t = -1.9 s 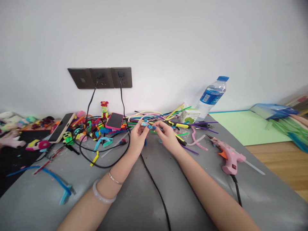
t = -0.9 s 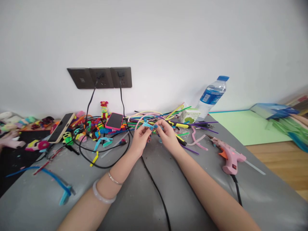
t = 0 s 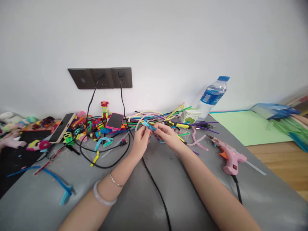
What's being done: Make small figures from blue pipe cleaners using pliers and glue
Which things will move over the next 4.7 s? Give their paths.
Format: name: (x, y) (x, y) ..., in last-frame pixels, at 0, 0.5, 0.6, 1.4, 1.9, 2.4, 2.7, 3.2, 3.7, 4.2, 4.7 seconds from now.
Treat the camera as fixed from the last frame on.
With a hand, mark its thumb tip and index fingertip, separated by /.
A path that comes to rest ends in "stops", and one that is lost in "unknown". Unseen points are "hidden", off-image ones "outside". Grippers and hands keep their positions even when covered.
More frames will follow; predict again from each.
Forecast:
light blue pipe cleaner piece: (150, 127) (151, 126) (151, 126) (153, 127) (155, 126) (158, 127) (208, 110) (157, 123) (158, 123) (154, 131) (155, 132)
short light blue pipe cleaner piece: hidden hidden hidden hidden (150, 128) (146, 126) (119, 114) (146, 128) (146, 137) (146, 139) hidden
left hand: (152, 126)/(152, 133) (154, 127)/(151, 134) (154, 128)/(151, 134) (156, 129)/(150, 136) (153, 128)/(147, 135) (143, 126)/(136, 132) (119, 116)/(115, 124) (143, 131)/(138, 136) (144, 128)/(143, 137) (148, 133)/(148, 132) (153, 140)/(153, 141)
right hand: (153, 128)/(155, 134) (153, 130)/(156, 136) (153, 130)/(156, 136) (156, 130)/(160, 134) (158, 128)/(164, 135) (164, 127)/(169, 132) (205, 109)/(206, 118) (163, 124)/(161, 127) (162, 122)/(163, 127) (155, 128)/(157, 131) (154, 130)/(155, 131)

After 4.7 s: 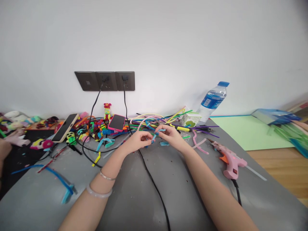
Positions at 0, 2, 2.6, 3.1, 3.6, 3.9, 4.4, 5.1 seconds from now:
long twisted light blue pipe cleaner: (105, 141) (102, 142) (134, 117) (155, 126) (158, 127) (156, 128) (151, 125) (149, 123)
left hand: (154, 142)/(154, 143) (152, 141)/(156, 145) (149, 139)/(152, 138) (150, 130)/(150, 133) (156, 134)/(152, 133) (156, 135)/(153, 135) (150, 133)/(150, 136) (148, 129)/(143, 136)
right hand: (155, 132)/(156, 133) (109, 139)/(108, 138) (132, 121)/(132, 123) (153, 128)/(153, 125) (156, 124)/(155, 125) (155, 125)/(154, 125) (151, 130)/(154, 135) (152, 128)/(153, 135)

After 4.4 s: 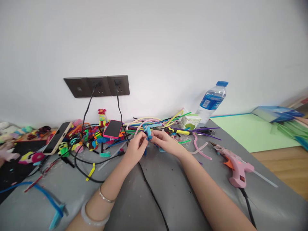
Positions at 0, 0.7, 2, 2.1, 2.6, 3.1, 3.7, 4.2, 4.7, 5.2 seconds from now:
left hand: (148, 140)/(148, 143) (145, 137)/(140, 145) (150, 137)/(150, 145) (152, 139)/(152, 146) (150, 136)/(146, 147) (149, 140)/(147, 152) (147, 136)/(148, 143) (148, 143)/(143, 151) (149, 142)/(142, 149) (149, 140)/(143, 148)
right hand: (148, 137)/(152, 142) (149, 135)/(151, 142) (155, 128)/(152, 127) (157, 126)/(153, 128) (149, 130)/(150, 135) (150, 130)/(155, 141) (152, 129)/(157, 140) (148, 132)/(155, 143) (145, 134)/(152, 142) (149, 131)/(154, 139)

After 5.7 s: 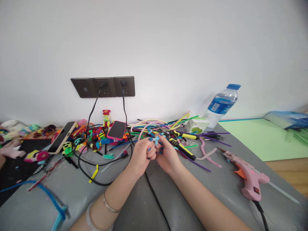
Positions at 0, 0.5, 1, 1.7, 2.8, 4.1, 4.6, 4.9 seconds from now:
long twisted light blue pipe cleaner: (154, 140) (155, 136) (154, 147) (155, 148) (164, 140) (156, 137) (150, 135) (148, 135)
left hand: (154, 140)/(147, 151) (155, 142)/(155, 151) (153, 140)/(151, 144) (155, 139)/(150, 146) (157, 143)/(154, 157) (155, 140)/(151, 138) (152, 135)/(150, 135) (150, 135)/(148, 135)
right hand: (157, 134)/(161, 143) (158, 131)/(160, 137) (153, 139)/(160, 148) (152, 138)/(158, 148) (170, 124)/(176, 136) (163, 129)/(162, 134) (160, 130)/(157, 136) (158, 132)/(151, 137)

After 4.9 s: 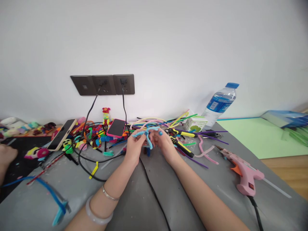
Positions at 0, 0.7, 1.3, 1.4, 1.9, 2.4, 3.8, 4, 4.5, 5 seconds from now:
right hand: (157, 130)/(150, 135) (147, 140)/(149, 135) (150, 134)/(149, 134) (150, 134)/(149, 137) (151, 136)/(153, 135) (158, 132)/(155, 127) (153, 134)/(153, 133) (153, 134)/(153, 132) (152, 137)/(153, 137) (153, 133)/(152, 137)

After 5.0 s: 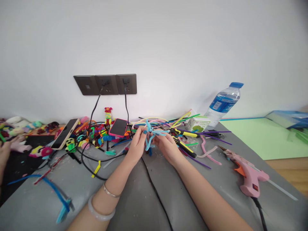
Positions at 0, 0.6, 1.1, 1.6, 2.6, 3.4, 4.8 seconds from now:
long twisted light blue pipe cleaner: (151, 132) (151, 132) (152, 132) (150, 133) (153, 133) (146, 128) (150, 129)
left hand: (148, 130)/(148, 135) (151, 130)/(146, 135) (152, 131)/(146, 138) (152, 133)/(147, 139) (151, 130)/(146, 142) (139, 128)/(137, 137) (141, 129)/(139, 127)
right hand: (155, 133)/(154, 137) (155, 134)/(157, 138) (155, 135)/(160, 140) (152, 137)/(158, 145) (157, 134)/(167, 145) (164, 126)/(168, 138) (180, 122)/(179, 123)

